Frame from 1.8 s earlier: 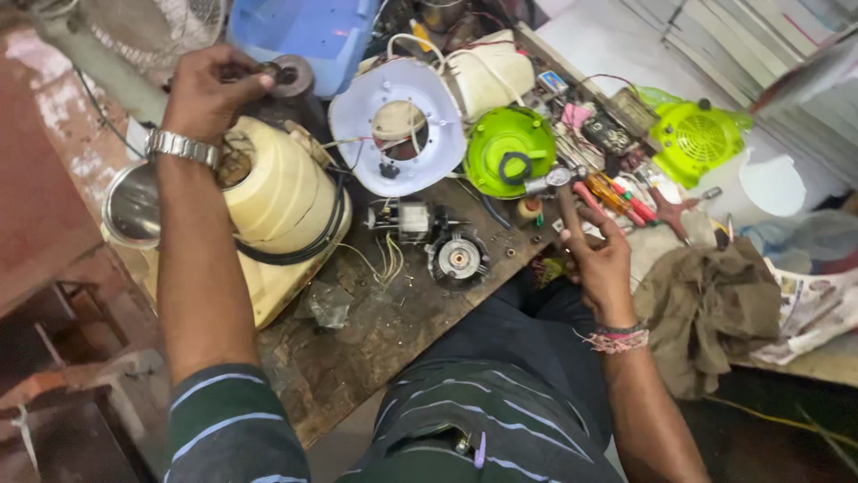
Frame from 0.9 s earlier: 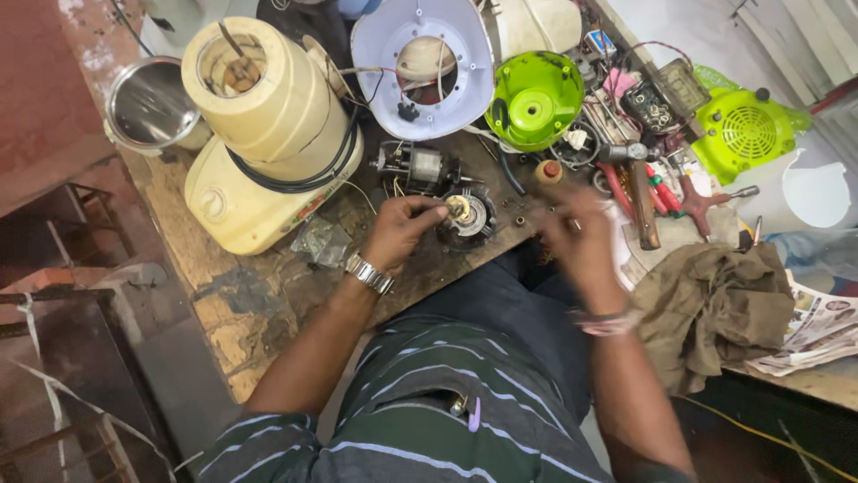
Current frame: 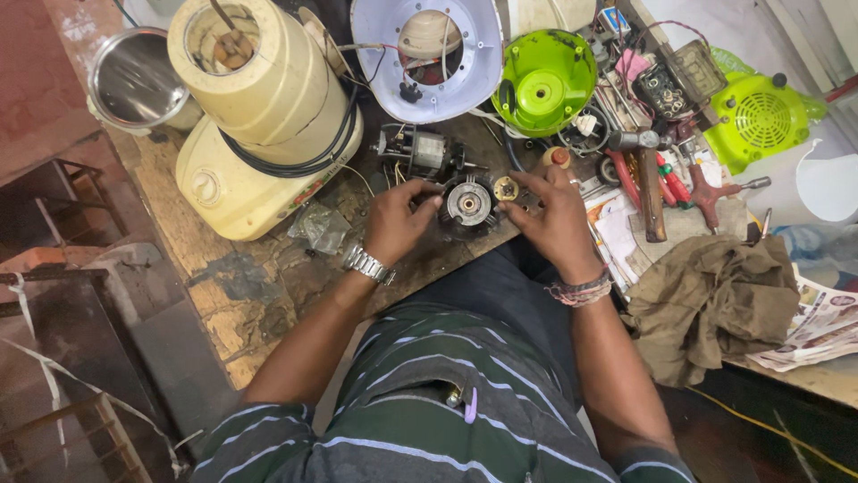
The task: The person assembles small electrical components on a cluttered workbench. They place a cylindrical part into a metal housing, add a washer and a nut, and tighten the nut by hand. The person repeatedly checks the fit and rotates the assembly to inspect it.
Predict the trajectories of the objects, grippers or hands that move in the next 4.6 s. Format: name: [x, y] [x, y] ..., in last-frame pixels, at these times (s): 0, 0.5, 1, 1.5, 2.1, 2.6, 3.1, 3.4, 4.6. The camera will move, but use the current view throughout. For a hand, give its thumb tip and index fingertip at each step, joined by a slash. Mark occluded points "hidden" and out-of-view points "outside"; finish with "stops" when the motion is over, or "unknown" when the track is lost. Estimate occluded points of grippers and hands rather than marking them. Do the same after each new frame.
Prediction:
brass retaining washer: [505, 189] [476, 202] [473, 203] [469, 204] [470, 206] [471, 204] stops
left hand: [439, 199]/[435, 188] [442, 216]/[443, 204] [443, 219]/[437, 193] [451, 230]/[462, 210] [438, 228]/[464, 204] [447, 231]/[458, 206] [440, 231]/[463, 206] [457, 222]/[458, 191] [443, 189]/[446, 176]
right hand: [503, 208]/[514, 173] [481, 218]/[484, 182] [480, 222]/[478, 185] [479, 214]/[476, 197] [476, 210]/[476, 197] [506, 214]/[505, 200] [500, 228]/[479, 209] [488, 219]/[483, 197] [479, 195]/[476, 181]

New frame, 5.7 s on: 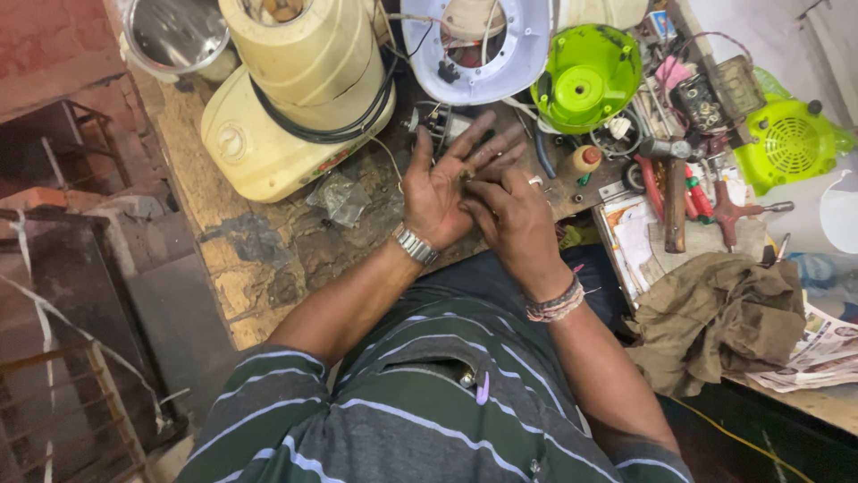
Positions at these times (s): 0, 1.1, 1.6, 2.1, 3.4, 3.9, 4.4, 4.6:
brass retaining washer: [466, 176] [486, 170] [395, 228] hidden hidden [394, 222] stops
left hand: [414, 131]/[494, 117] [475, 169]/[475, 165] [397, 221]/[388, 216] [410, 243]/[399, 239] [450, 263]/[449, 238] [508, 270]/[531, 246] [426, 171]/[458, 173] [424, 162]/[454, 163]
right hand: [469, 205]/[471, 185] [502, 175]/[496, 164] [537, 222]/[542, 204] unknown

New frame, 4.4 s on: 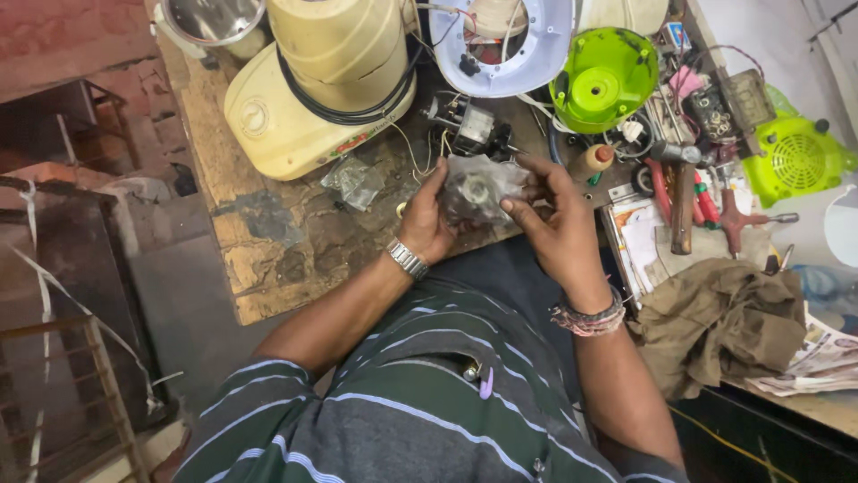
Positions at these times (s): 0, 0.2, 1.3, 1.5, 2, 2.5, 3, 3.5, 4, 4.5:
clear plastic bag of spare parts: [481, 189] [482, 182] [442, 186] [441, 190] [341, 220] [380, 240] [383, 236] [387, 238] [415, 237] [440, 201]
pale silver retaining washer: hidden hidden hidden hidden [506, 163] [532, 167] [505, 186] stops
left hand: [439, 161]/[471, 167] [439, 153]/[467, 157] [420, 162]/[441, 154] [415, 164]/[434, 159] [339, 192]/[360, 196] [390, 212]/[404, 221] [391, 207]/[402, 219] [395, 204]/[409, 215] [415, 205]/[435, 212] [420, 166]/[450, 172]
right hand: [508, 210]/[524, 167] [518, 197]/[534, 161] [462, 188]/[467, 181] [463, 189]/[454, 175] [517, 167]/[512, 151] [542, 177]/[545, 163] [516, 185]/[521, 182] [509, 203]/[511, 186] [451, 245]/[460, 206] [474, 248]/[461, 225]

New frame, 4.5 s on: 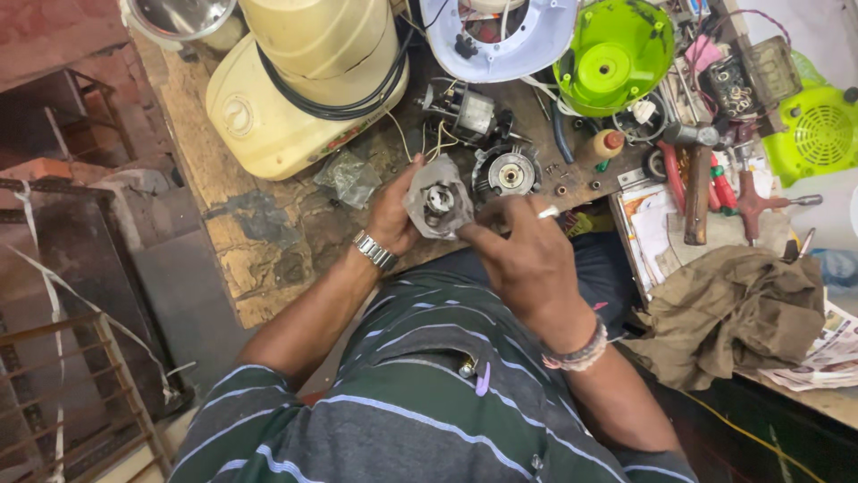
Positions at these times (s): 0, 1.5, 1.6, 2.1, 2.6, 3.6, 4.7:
clear plastic bag of spare parts: [438, 199] [456, 238] [457, 238] [472, 243] [472, 243] [472, 243] hidden
grey steel retaining washer: hidden [500, 203] [507, 200] [505, 202] [527, 190] [502, 175] hidden
left hand: [417, 156]/[449, 162] [449, 206]/[444, 189] [452, 205]/[445, 182] [465, 221]/[469, 207] [457, 251]/[446, 253] [491, 189]/[491, 177] [479, 250]/[470, 238]
right hand: [475, 248]/[461, 225] [512, 203]/[503, 197] [518, 203]/[510, 193] [520, 202]/[513, 193] [542, 192]/[535, 182] [514, 186]/[515, 174] [486, 257]/[483, 251]

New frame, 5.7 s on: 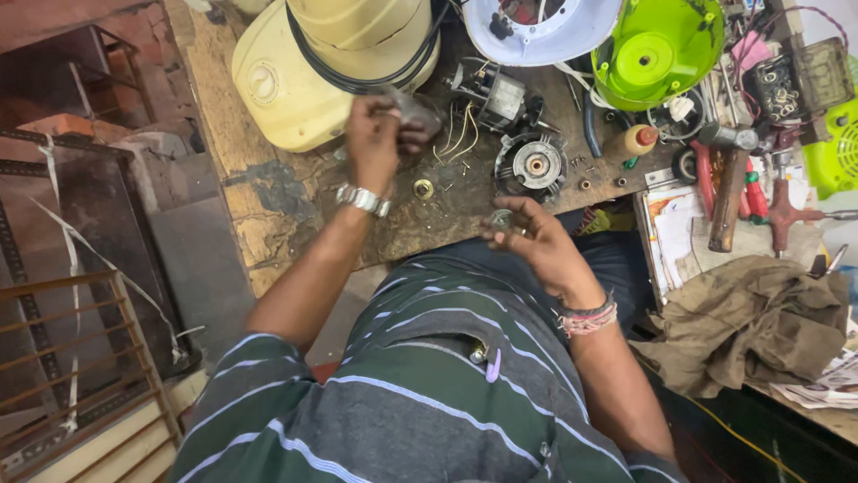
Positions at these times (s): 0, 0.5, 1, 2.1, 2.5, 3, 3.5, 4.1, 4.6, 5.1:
grey steel retaining washer: [500, 221] [512, 152] [528, 135] [520, 136] [518, 138] [519, 116] [514, 127] [504, 126] [494, 119] [498, 127]
left hand: [393, 108]/[386, 99] [502, 160]/[502, 134] [510, 141]/[516, 121] [513, 134]/[513, 130] [512, 134]/[513, 132] [505, 120]/[505, 115] [503, 126]/[504, 119] [491, 126]/[490, 120] [483, 119]/[481, 114] [478, 121]/[487, 115]
right hand: [497, 233]/[496, 203] [523, 162]/[525, 145] [538, 150]/[539, 135] [531, 145]/[535, 119] [531, 145]/[536, 121] [515, 144]/[524, 128] [511, 146]/[525, 131] [502, 148]/[512, 131] [500, 140]/[506, 127] [508, 125]/[517, 108]

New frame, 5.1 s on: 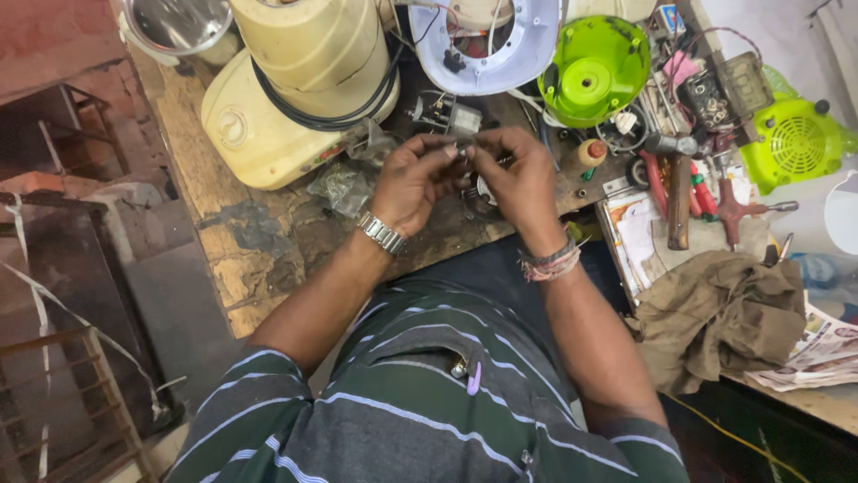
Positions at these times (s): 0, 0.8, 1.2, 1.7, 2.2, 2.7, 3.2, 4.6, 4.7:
grey steel retaining washer: [463, 152] [471, 153] [454, 184] [457, 164] [493, 165] [512, 208] [531, 215] [505, 192] [504, 189]
left hand: [443, 147]/[452, 141] [449, 145]/[469, 151] [430, 139]/[473, 155] [434, 147]/[458, 158] [408, 141]/[420, 129] [358, 134]/[364, 123] [454, 180]/[457, 179] [483, 207]/[494, 193] [483, 204]/[494, 187]
right hand: [472, 149]/[478, 132] [482, 152]/[483, 139] [466, 176]/[470, 160] [468, 160]/[472, 153] [498, 165]/[497, 148] [517, 207]/[516, 187] [533, 217]/[535, 197] [517, 195]/[514, 194] [518, 194]/[516, 194]

